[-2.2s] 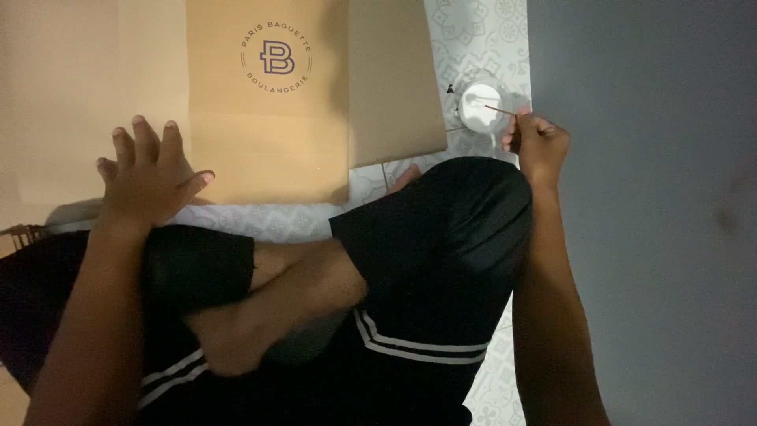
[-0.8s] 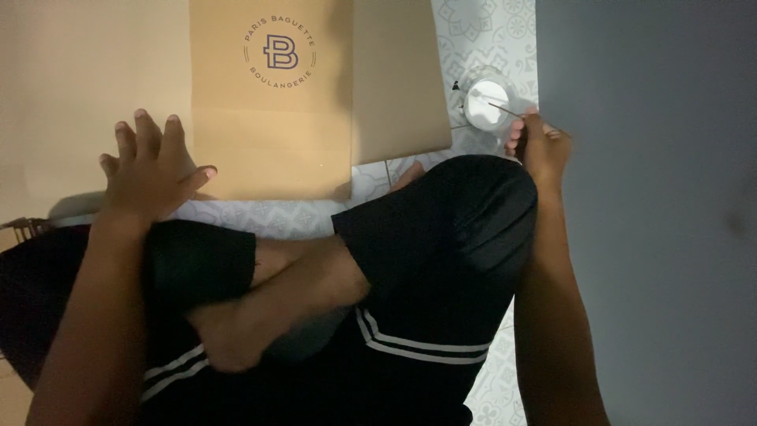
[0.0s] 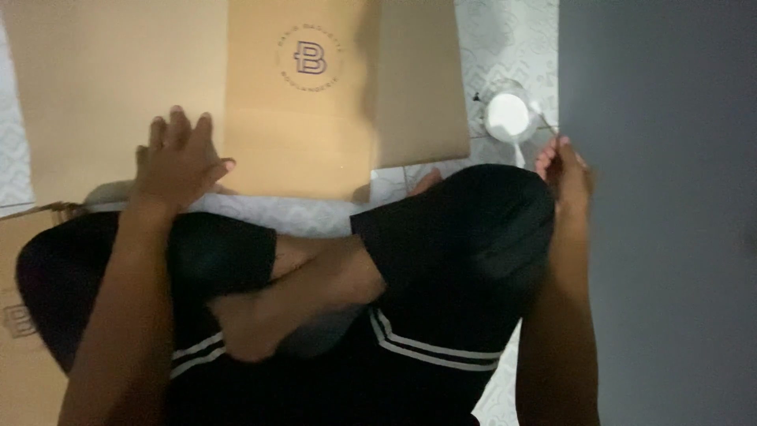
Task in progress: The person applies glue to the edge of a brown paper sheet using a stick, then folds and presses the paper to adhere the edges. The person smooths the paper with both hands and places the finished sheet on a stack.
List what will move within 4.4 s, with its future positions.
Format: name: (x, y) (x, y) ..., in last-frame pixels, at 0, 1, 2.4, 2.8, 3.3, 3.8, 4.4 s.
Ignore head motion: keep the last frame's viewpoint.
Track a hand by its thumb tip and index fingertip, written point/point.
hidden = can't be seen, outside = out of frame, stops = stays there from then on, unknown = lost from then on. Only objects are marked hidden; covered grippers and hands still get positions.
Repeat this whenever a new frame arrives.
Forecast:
thin glue applicator stick: (549, 127) (291, 58) (244, 163) (246, 165) (243, 163) (243, 161) (242, 167)
left hand: (230, 169)/(206, 117) (221, 165)/(169, 110) (214, 161)/(166, 130) (213, 162)/(160, 124) (163, 170)/(114, 146) (132, 168)/(102, 152) (122, 161)/(114, 169)
right hand: (563, 138)/(550, 146) (317, 73)/(318, 69) (264, 158)/(256, 157) (264, 161)/(257, 158) (262, 159)/(255, 157) (260, 156)/(255, 154) (259, 162)/(253, 162)

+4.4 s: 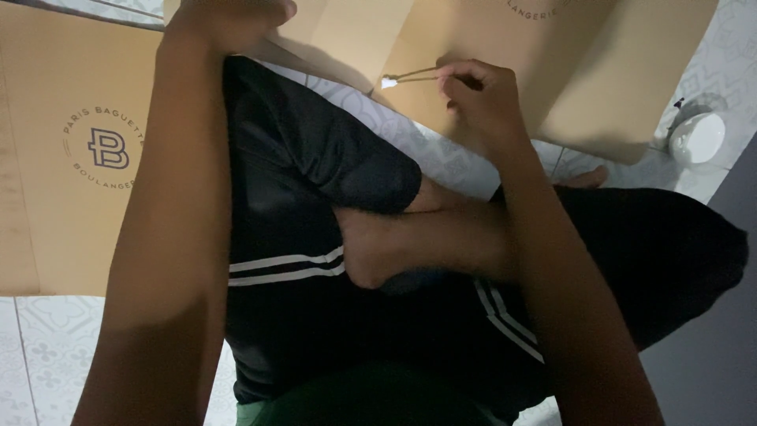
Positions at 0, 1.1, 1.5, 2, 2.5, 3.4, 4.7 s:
thin glue applicator stick: (419, 79) (429, 69) (424, 76) (427, 69) (430, 66) (430, 61) (438, 42)
left hand: (285, 11)/(265, 15) (310, 73)/(257, 31) (314, 68)/(256, 31) (309, 63)/(257, 25) (303, 60)/(256, 24) (270, 5)/(253, 6) outside
right hand: (443, 82)/(433, 77) (451, 70)/(444, 72) (446, 76)/(438, 79) (454, 76)/(441, 82) (453, 67)/(443, 72) (455, 60)/(444, 68) (459, 43)/(449, 53)

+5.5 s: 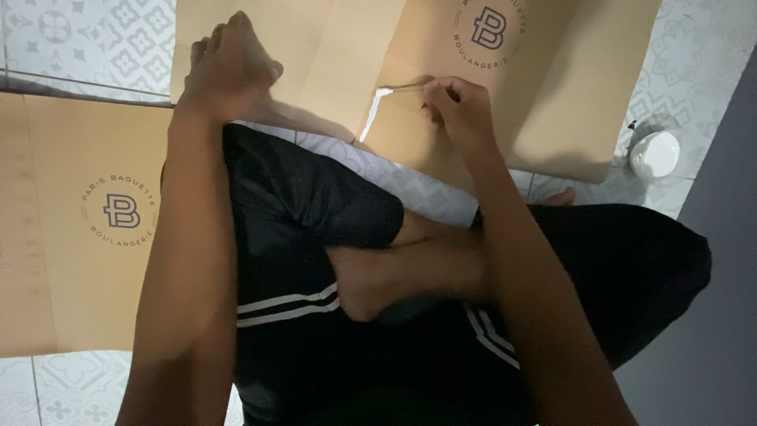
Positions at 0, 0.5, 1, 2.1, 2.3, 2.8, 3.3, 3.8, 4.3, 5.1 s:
thin glue applicator stick: (409, 88) (413, 85) (414, 79) (423, 56) (420, 65) (431, 44) (427, 51) (431, 46) (435, 36) (442, 26)
left hand: (263, 68)/(251, 50) (262, 69)/(254, 54) (260, 67)/(254, 51) (258, 68)/(253, 52) (271, 65)/(251, 41) (268, 65)/(253, 44) (265, 64)/(256, 43) (271, 66)/(251, 32) (264, 63)/(254, 42) (268, 66)/(253, 42)
right hand: (430, 89)/(422, 95) (430, 85)/(422, 91) (435, 80)/(424, 84) (444, 58)/(433, 68) (439, 63)/(429, 64) (448, 49)/(444, 59) (446, 49)/(440, 57) (447, 48)/(442, 58) (453, 42)/(448, 46) (463, 22)/(455, 31)

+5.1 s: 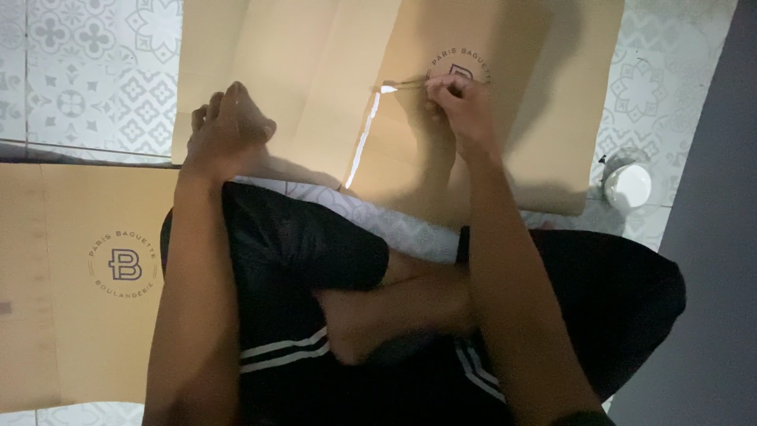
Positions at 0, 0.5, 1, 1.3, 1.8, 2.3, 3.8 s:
thin glue applicator stick: (413, 88) (410, 86) (411, 82) (423, 59) (418, 66) (416, 61) (423, 47)
left hand: (257, 133)/(244, 112) (261, 130)/(250, 106) (267, 131)/(243, 88) (265, 128)/(250, 105) (271, 125)/(249, 91) (268, 127)/(249, 98) (271, 127)/(245, 87)
right hand: (431, 84)/(425, 91) (426, 86)/(419, 89) (428, 85)/(419, 90) (444, 63)/(439, 77) (438, 63)/(434, 73) (435, 64)/(427, 68) (441, 45)/(432, 57)

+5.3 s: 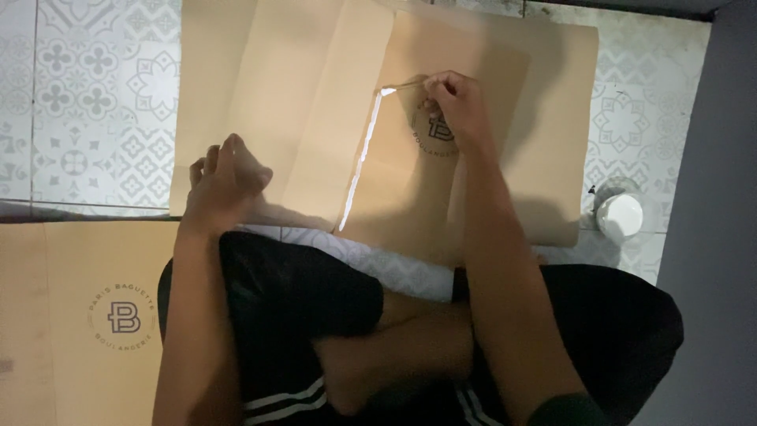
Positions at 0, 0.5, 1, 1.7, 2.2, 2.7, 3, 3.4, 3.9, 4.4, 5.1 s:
thin glue applicator stick: (412, 84) (413, 76) (415, 73) (414, 68) (417, 58) (416, 55) (419, 56) (421, 50) (421, 48) (425, 43) (425, 41)
left hand: (253, 185)/(240, 155) (261, 182)/(239, 146) (262, 182)/(238, 142) (266, 180)/(234, 138) (264, 180)/(239, 142) (267, 179)/(237, 139) (265, 177)/(237, 138) (265, 181)/(237, 140) (268, 178)/(239, 140) (256, 183)/(247, 149) (231, 172)/(250, 169)
right hand: (430, 82)/(423, 90) (429, 76)/(423, 84) (431, 74)/(424, 81) (433, 62)/(429, 77) (434, 57)/(425, 63) (435, 56)/(430, 62) (439, 55)/(430, 64) (442, 54)/(431, 61) (440, 50)/(438, 65) (443, 42)/(436, 52) (444, 40)/(438, 53)

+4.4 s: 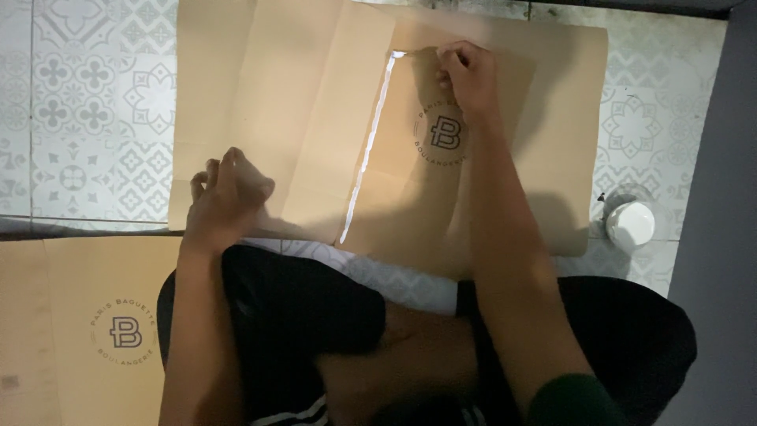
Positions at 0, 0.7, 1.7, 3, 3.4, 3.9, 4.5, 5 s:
thin glue applicator stick: (423, 51) (424, 49) (433, 37) (432, 39) (435, 36) (433, 46) (631, 168) (678, 261)
left hand: (254, 196)/(244, 161) (227, 185)/(247, 183) (225, 211)/(262, 193) (232, 211)/(264, 190) (210, 194)/(248, 194) (242, 190)/(248, 160) (231, 181)/(197, 149) (225, 180)/(226, 164)
right hand: (443, 49)/(436, 60) (444, 47)/(438, 61) (454, 39)/(443, 48) (454, 40)/(443, 44) (457, 48)/(446, 52) (453, 43)/(449, 57) (667, 177)/(664, 169) (698, 275)/(694, 272)

